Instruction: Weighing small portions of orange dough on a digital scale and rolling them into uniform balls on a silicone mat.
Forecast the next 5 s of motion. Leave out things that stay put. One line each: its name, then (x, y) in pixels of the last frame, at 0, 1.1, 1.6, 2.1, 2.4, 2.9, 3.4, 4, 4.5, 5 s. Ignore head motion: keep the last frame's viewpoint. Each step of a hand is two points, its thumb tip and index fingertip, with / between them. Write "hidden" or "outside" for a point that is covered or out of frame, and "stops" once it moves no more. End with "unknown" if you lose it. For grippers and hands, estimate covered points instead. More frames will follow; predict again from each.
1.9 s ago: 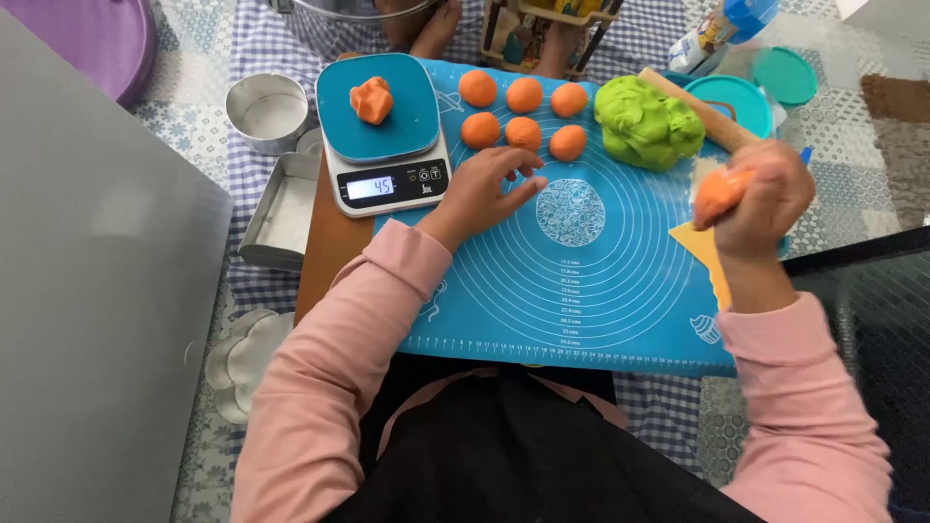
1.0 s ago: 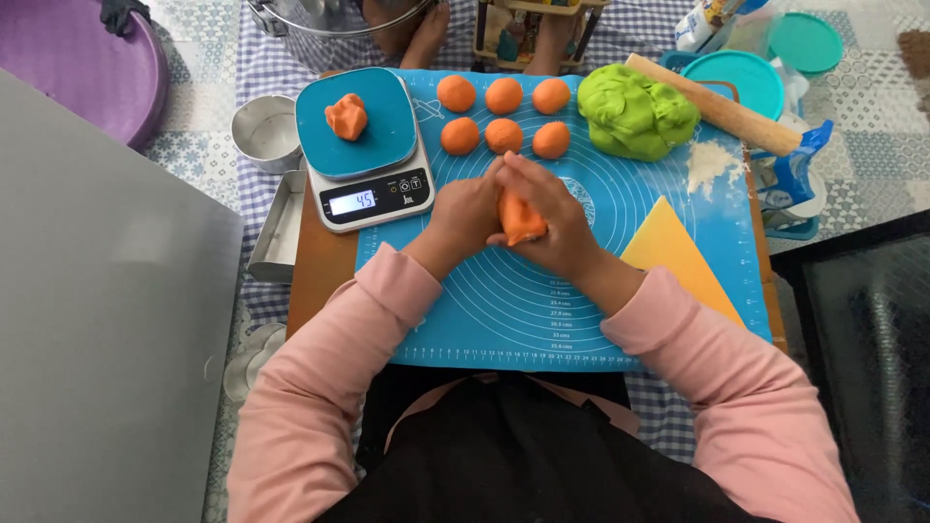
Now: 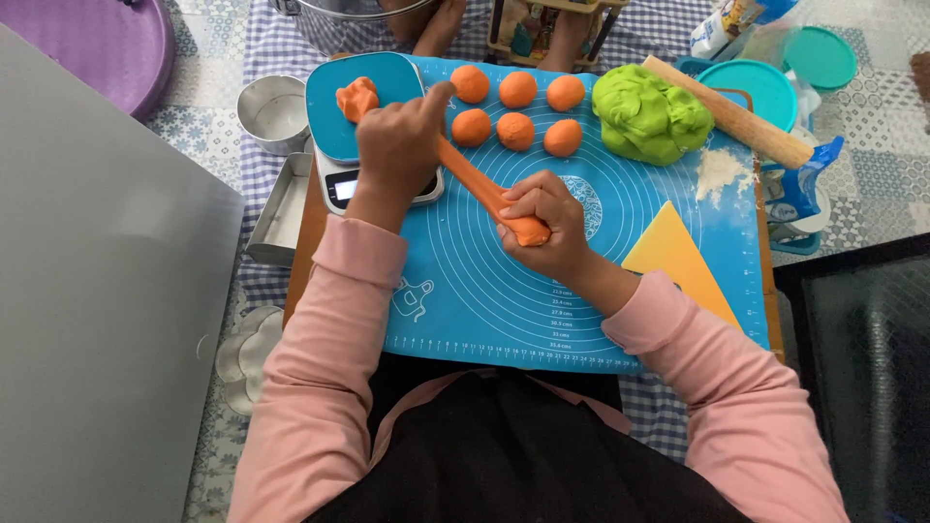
large orange dough lump: (509, 211) (505, 244) (509, 242) (514, 237) (516, 235) (527, 209) (542, 191) stops
left hand: (434, 101)/(440, 86) (314, 68)/(294, 51) (370, 83)/(364, 89) (351, 64)/(339, 57) (310, 49)/(308, 46) (402, 87)/(404, 78) (518, 172)/(493, 197) (527, 198)/(524, 200) (526, 188)/(509, 210) (512, 169)/(490, 197)
right hand: (499, 226)/(509, 219) (500, 255)/(503, 246) (502, 251)/(508, 243) (503, 245)/(509, 235) (502, 241)/(509, 231) (514, 220)/(529, 209) (526, 215)/(551, 144) (511, 198)/(517, 158) (507, 203)/(514, 164) (513, 192)/(516, 175)

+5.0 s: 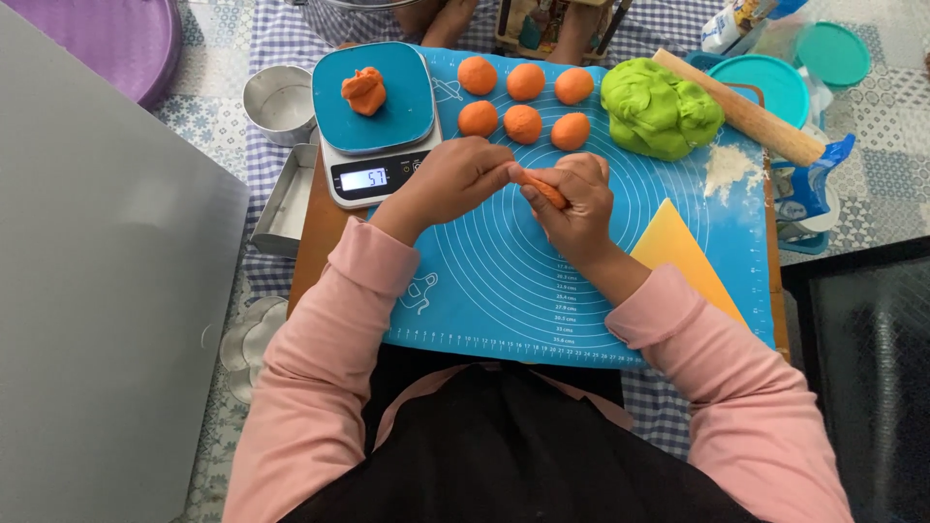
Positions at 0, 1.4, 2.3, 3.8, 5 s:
large orange dough lump: (546, 190) (554, 196) (558, 195) (562, 230) (567, 188)
left hand: (521, 163)/(497, 190) (370, 73)/(370, 76) (459, 104)/(452, 93) (555, 245)/(568, 207) (551, 220)/(570, 145)
right hand: (521, 186)/(525, 169) (537, 179)/(543, 174) (555, 172)/(560, 158) (584, 308)/(590, 239) (555, 197)/(549, 211)

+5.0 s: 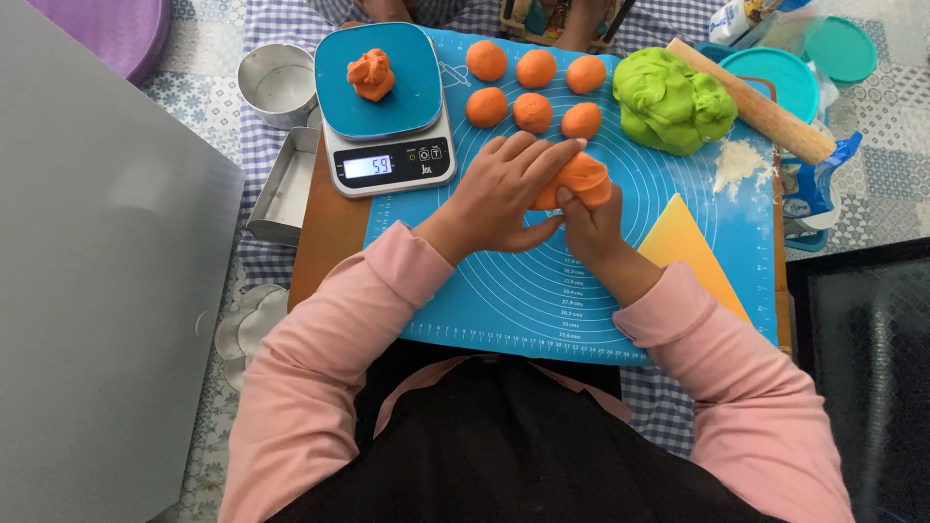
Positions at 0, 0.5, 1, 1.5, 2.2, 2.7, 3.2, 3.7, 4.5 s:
small orange dough portion: (371, 74) (371, 74) (371, 74) (371, 74) (371, 74) (371, 74) (379, 62) (379, 68) (541, 160)
large orange dough lump: (577, 180) (592, 160) (585, 174) (595, 163) (601, 151) (602, 149) (601, 149) (603, 150) (572, 187)
left hand: (559, 213)/(583, 136) (562, 183)/(555, 153) (554, 176)/(537, 190) (540, 171)/(524, 191) (370, 51)/(340, 14) (358, 73)/(350, 71) (366, 66)/(360, 59) (387, 73)/(367, 48) (530, 159)/(542, 142)
right hand: (564, 189)/(556, 203) (597, 167)/(581, 159) (545, 213)/(566, 143) (548, 167)/(576, 159) (571, 154)/(596, 131) (574, 150)/(597, 125) (571, 153)/(598, 127) (616, 158)/(599, 117) (520, 198)/(548, 162)

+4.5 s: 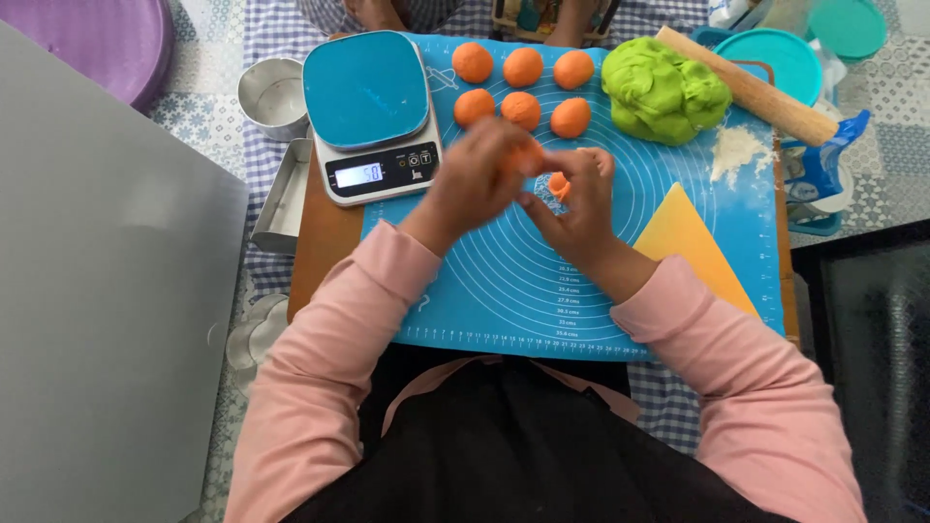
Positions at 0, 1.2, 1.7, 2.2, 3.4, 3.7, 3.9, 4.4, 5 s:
small orange dough portion: (520, 160) (374, 71) (357, 71) (357, 71) (469, 102) (551, 190) (550, 205) (549, 198) (548, 188)
large orange dough lump: (561, 185) (554, 182) (561, 176) (550, 199) (635, 207) stops
left hand: (519, 160)/(529, 142) (378, 76)/(375, 27) (448, 98)/(433, 51) (542, 187)/(549, 156) (486, 120)/(482, 77) (573, 193)/(599, 172) (558, 229)/(566, 134) (573, 243)/(583, 148) (568, 216)/(566, 135)
right hand: (511, 198)/(538, 161) (510, 181)/(529, 137) (526, 169)/(542, 140) (567, 152)/(565, 161) (516, 202)/(557, 131) (529, 196)/(529, 165) (551, 172)/(538, 180) (548, 190)/(558, 224) (533, 284)/(570, 196)

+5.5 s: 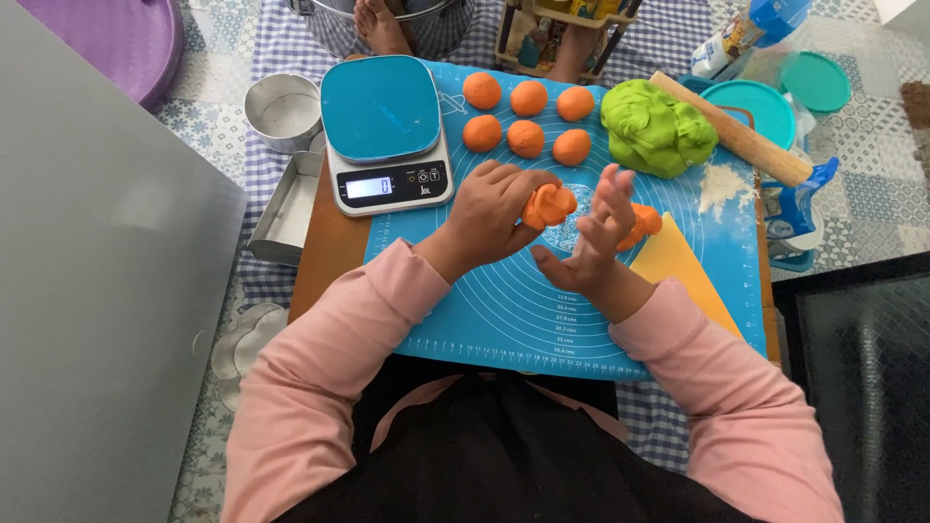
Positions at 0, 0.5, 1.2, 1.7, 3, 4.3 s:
small orange dough portion: (549, 206) (543, 194) (566, 181) (596, 193) (560, 183) (527, 185)
left hand: (553, 209)/(559, 179) (557, 228)/(550, 136) (541, 188)/(555, 160) (506, 155)/(527, 145) (560, 217)/(557, 152) (546, 205)/(545, 164)
right hand: (529, 252)/(576, 219) (548, 234)/(554, 157) (556, 225)/(565, 155) (572, 176)/(562, 178) (540, 286)/(602, 191) (534, 203)/(537, 161)

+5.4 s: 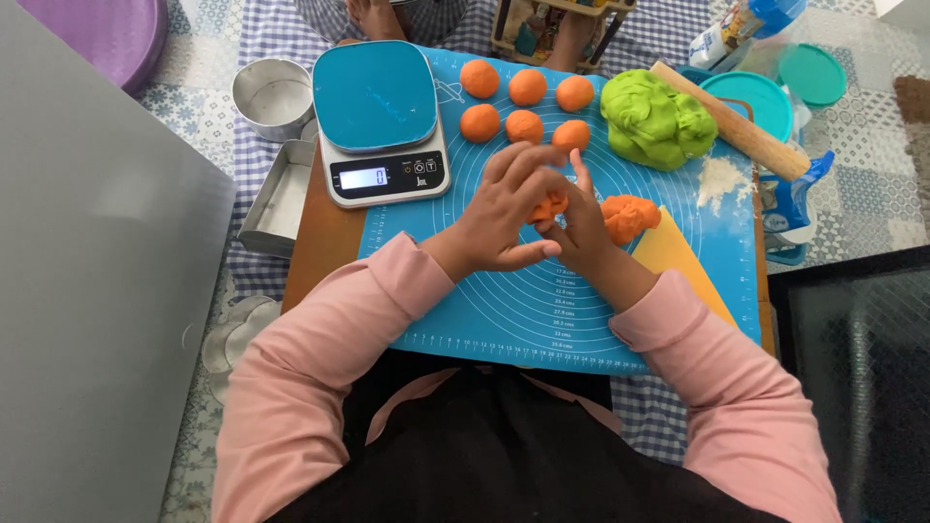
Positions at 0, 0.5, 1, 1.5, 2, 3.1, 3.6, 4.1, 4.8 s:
left hand: (561, 259)/(565, 194) (557, 244)/(572, 166) (566, 214)/(574, 171) (550, 216)/(572, 174) (561, 214)/(552, 186) (536, 182)/(546, 173) (546, 233)/(554, 186) (546, 201)/(560, 185) (558, 241)/(579, 178)
right hand: (537, 229)/(534, 201) (572, 198)/(549, 208) (578, 224)/(550, 211) (547, 224)/(537, 218) (602, 220)/(560, 218) (599, 213)/(554, 219) (549, 237)/(546, 227) (569, 232)/(551, 233) (539, 218)/(535, 220)

